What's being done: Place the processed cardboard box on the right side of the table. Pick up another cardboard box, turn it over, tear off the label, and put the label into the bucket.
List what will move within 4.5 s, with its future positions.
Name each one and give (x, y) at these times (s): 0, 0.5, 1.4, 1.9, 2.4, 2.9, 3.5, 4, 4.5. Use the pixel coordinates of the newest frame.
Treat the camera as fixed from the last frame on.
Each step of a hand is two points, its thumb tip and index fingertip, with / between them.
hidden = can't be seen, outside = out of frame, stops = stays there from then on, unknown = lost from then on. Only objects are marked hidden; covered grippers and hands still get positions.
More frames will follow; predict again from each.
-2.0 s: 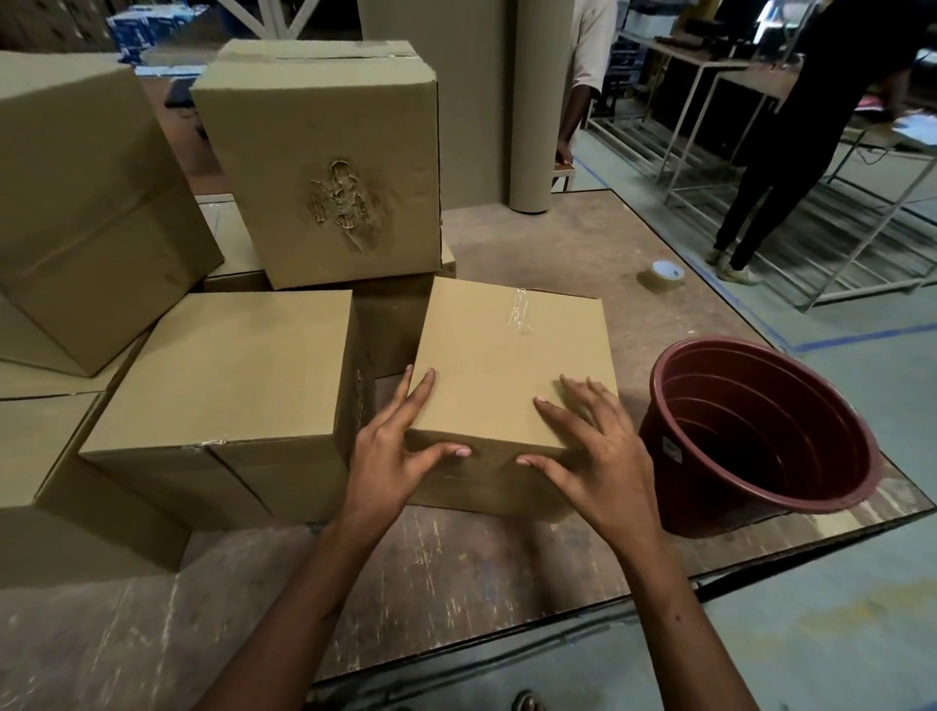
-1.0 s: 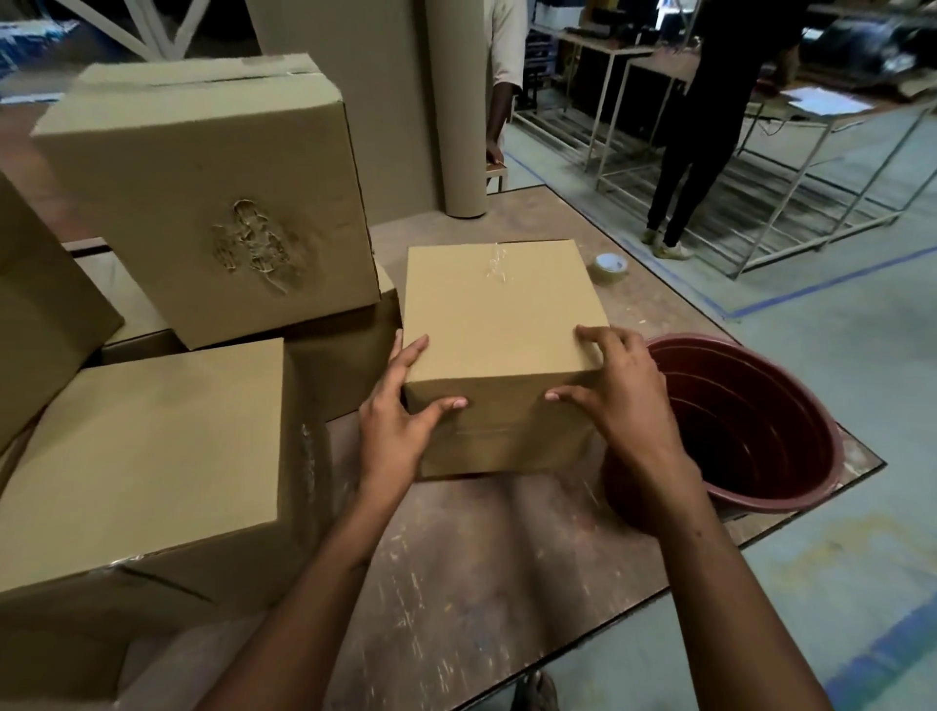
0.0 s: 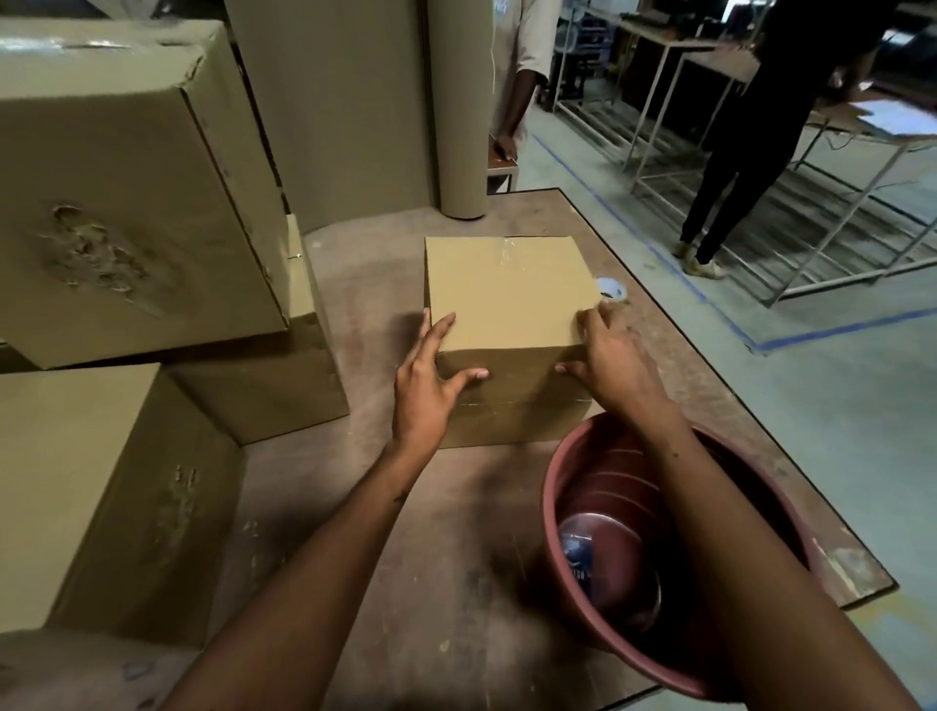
cardboard box: (103, 498) (103, 498) (103, 498) (144, 455) (192, 471) (243, 487) (278, 435) (310, 487) (312, 481)
left hand: (489, 369)/(453, 310) (478, 365)/(452, 308) (84, 550)/(72, 483) outside outside outside outside outside outside/(9, 677)
right hand: (559, 368)/(585, 321) (558, 369)/(585, 312) (102, 545)/(140, 470) outside (97, 636)/(34, 594) (90, 661)/(189, 556) (184, 658)/(256, 576) outside/(303, 620) outside/(323, 624)

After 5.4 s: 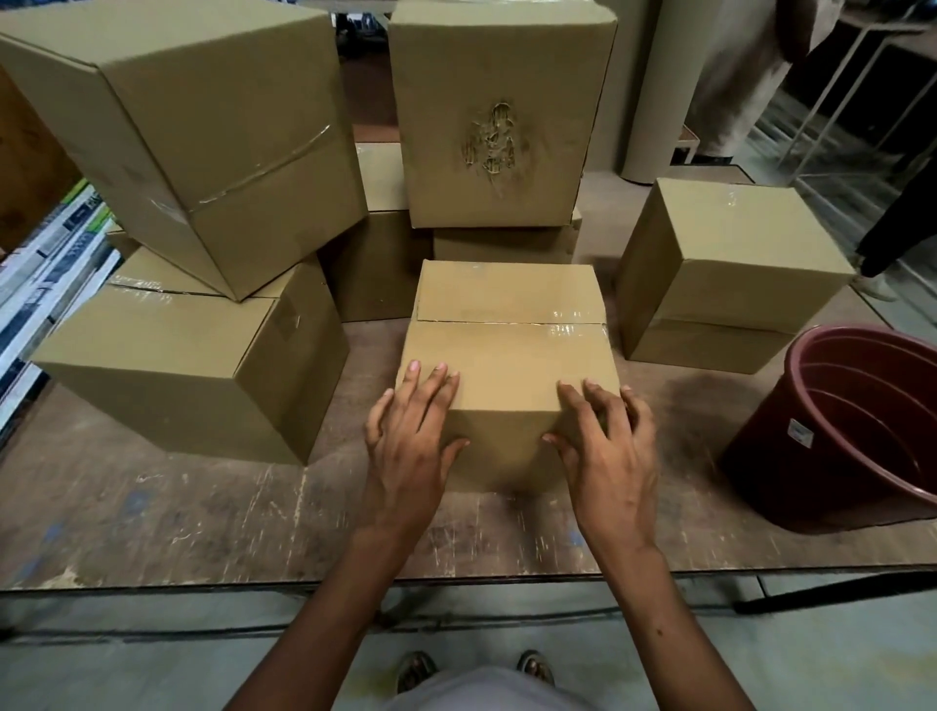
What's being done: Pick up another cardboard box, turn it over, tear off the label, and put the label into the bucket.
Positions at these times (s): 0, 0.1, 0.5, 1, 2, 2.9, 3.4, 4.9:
left hand: (462, 436)/(446, 366) (464, 432)/(454, 361) (488, 425)/(481, 359) (510, 412)/(501, 340) (492, 327)/(455, 282) (478, 436)/(410, 346) (475, 419)/(435, 355) (453, 385)/(451, 359)
right hand: (556, 429)/(577, 379) (552, 426)/(570, 371) (536, 422)/(539, 368) (507, 413)/(515, 348) (546, 323)/(562, 297) (541, 433)/(575, 366) (537, 418)/(567, 351) (497, 382)/(504, 354)

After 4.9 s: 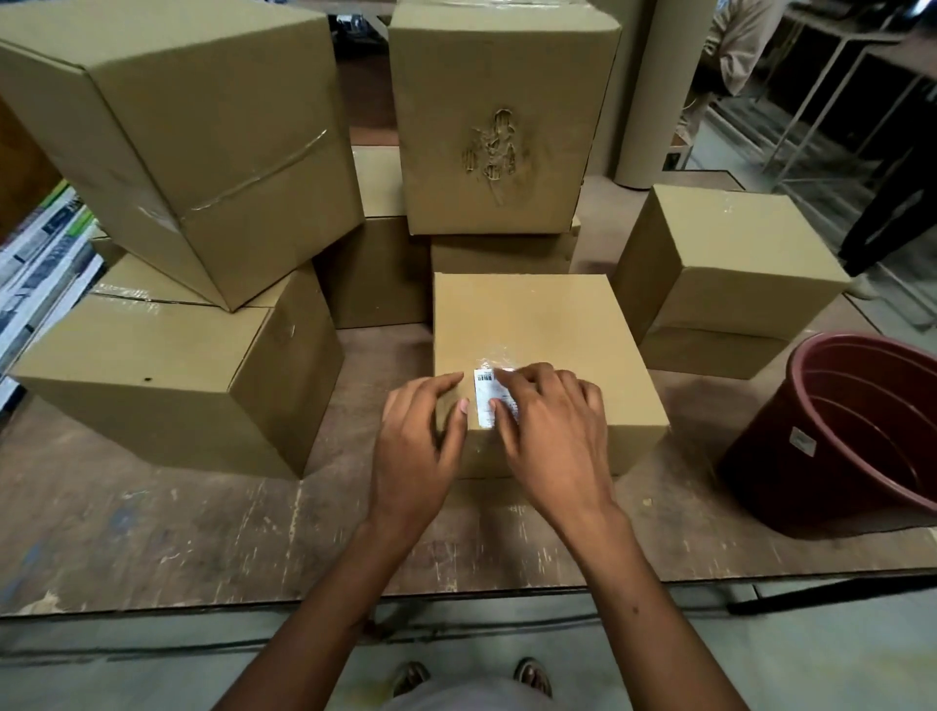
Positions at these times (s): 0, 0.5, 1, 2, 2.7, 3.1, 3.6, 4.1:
white barcode label: (492, 397) (468, 402) (426, 403) (474, 455) (503, 390) (490, 445) (677, 412) outside
left hand: (457, 397)/(455, 370) (455, 392)/(468, 353) (467, 386)/(460, 346) (473, 406)/(487, 392) (490, 356)/(485, 361) (518, 389)/(517, 375) (614, 361)/(607, 362) (792, 392)/(780, 386)
right hand: (503, 394)/(509, 365) (481, 383)/(521, 384) (472, 384)/(504, 376) (529, 401)/(524, 389) (555, 383)/(572, 356) (531, 395)/(531, 384) (625, 398)/(635, 381) (818, 414)/(816, 405)

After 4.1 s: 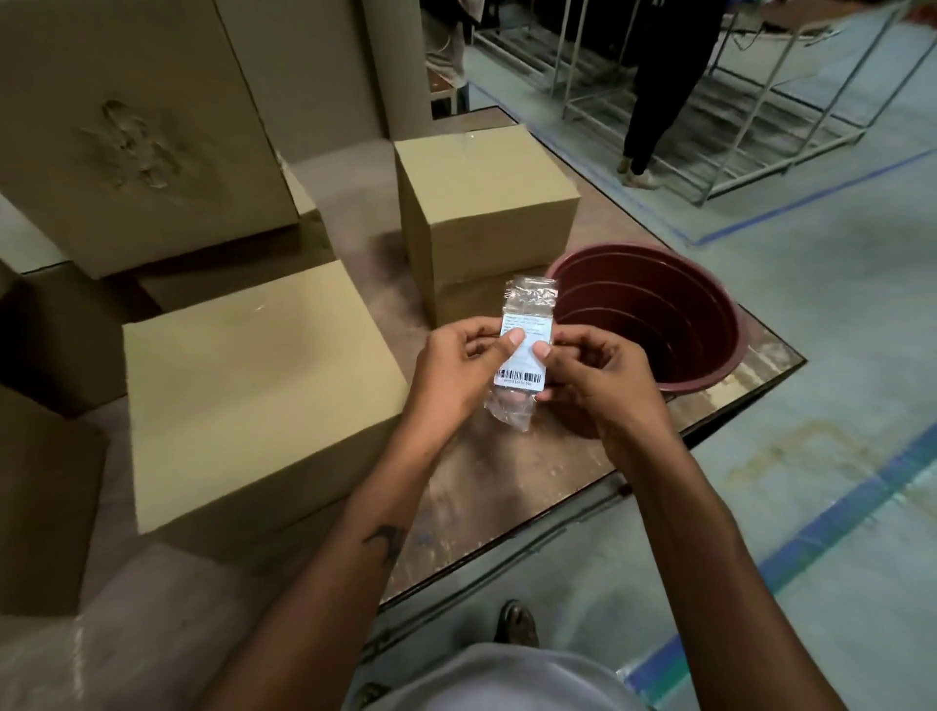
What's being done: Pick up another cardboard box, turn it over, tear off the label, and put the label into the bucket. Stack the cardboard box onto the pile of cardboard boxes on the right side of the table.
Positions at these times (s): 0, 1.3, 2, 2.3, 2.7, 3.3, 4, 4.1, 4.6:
cardboard box: (263, 418) (263, 418) (263, 418) (263, 418) (270, 402) (243, 401) (239, 435) (251, 428) (284, 412)
white barcode label: (523, 352) (579, 353) hidden hidden hidden hidden hidden hidden hidden
left hand: (518, 331)/(515, 326) (570, 316)/(568, 303) (526, 321)/(510, 301) (373, 375)/(360, 350) (199, 470)/(108, 417) (141, 450)/(75, 396) (334, 478)/(313, 390) (323, 480)/(306, 403) (256, 477)/(245, 420)
right hand: (540, 346)/(539, 337) (611, 321)/(617, 319) (529, 311)/(524, 307) (388, 367)/(382, 364) (305, 417)/(332, 383) (257, 443)/(325, 376) (321, 415)/(342, 368) (325, 418)/(353, 365) (299, 437)/(325, 364)

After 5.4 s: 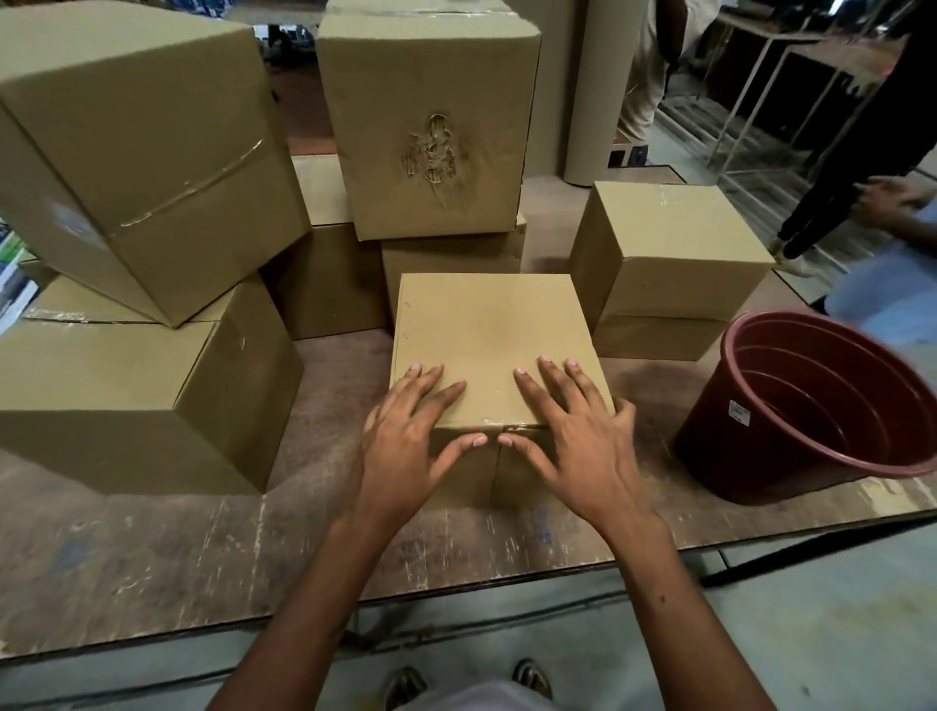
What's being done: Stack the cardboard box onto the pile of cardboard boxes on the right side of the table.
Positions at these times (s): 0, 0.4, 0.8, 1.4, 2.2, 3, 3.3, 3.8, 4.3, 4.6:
cardboard box: (495, 381) (498, 379) (508, 378) (522, 357) (502, 374) (514, 377) (561, 343) (656, 247) (720, 143) (690, 152)
left hand: (479, 426)/(457, 379) (462, 411)/(403, 353) (466, 397)/(406, 365) (486, 447)/(420, 377) (494, 470)/(410, 436) (494, 430)/(455, 359) (539, 387)/(506, 301) (702, 235)/(661, 124) (819, 101)/(781, 1) (768, 114)/(740, 33)
right hand: (506, 423)/(524, 360) (528, 421)/(555, 359) (585, 392)/(624, 356) (590, 442)/(633, 389) (561, 458)/(614, 440) (583, 437)/(609, 380) (638, 401)/(683, 339) (813, 255)/(894, 163) (911, 117)/outside (843, 134)/(908, 51)

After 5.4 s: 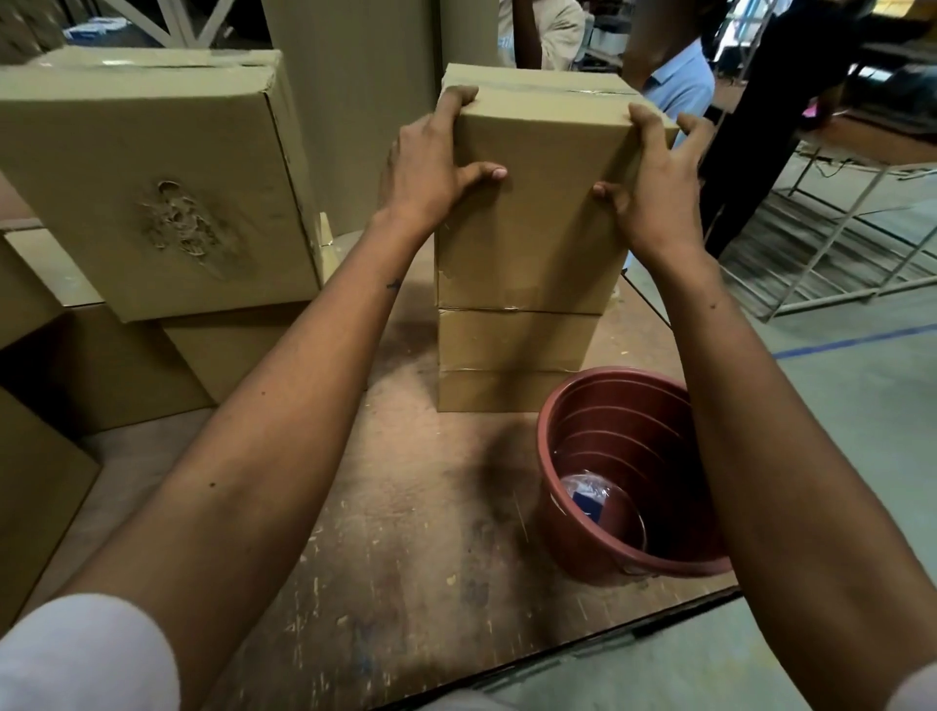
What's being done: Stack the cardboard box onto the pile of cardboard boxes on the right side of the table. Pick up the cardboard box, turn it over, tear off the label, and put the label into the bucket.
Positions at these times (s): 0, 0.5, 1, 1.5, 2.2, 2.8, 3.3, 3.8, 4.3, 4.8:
cardboard box: (21, 293) (21, 293) (21, 293) (21, 293) (21, 293) outside outside (112, 332) (258, 408) (271, 467)
left hand: (512, 166)/(469, 85) (481, 278)/(470, 205) (238, 374)/(190, 315) (12, 394)/outside outside outside outside outside outside (113, 622)/(74, 601)
right hand: (602, 189)/(638, 102) (510, 287)/(538, 194) (285, 378)/(299, 320) (78, 407)/(92, 345) outside outside outside outside (183, 555)/(284, 499) (251, 596)/(330, 544)

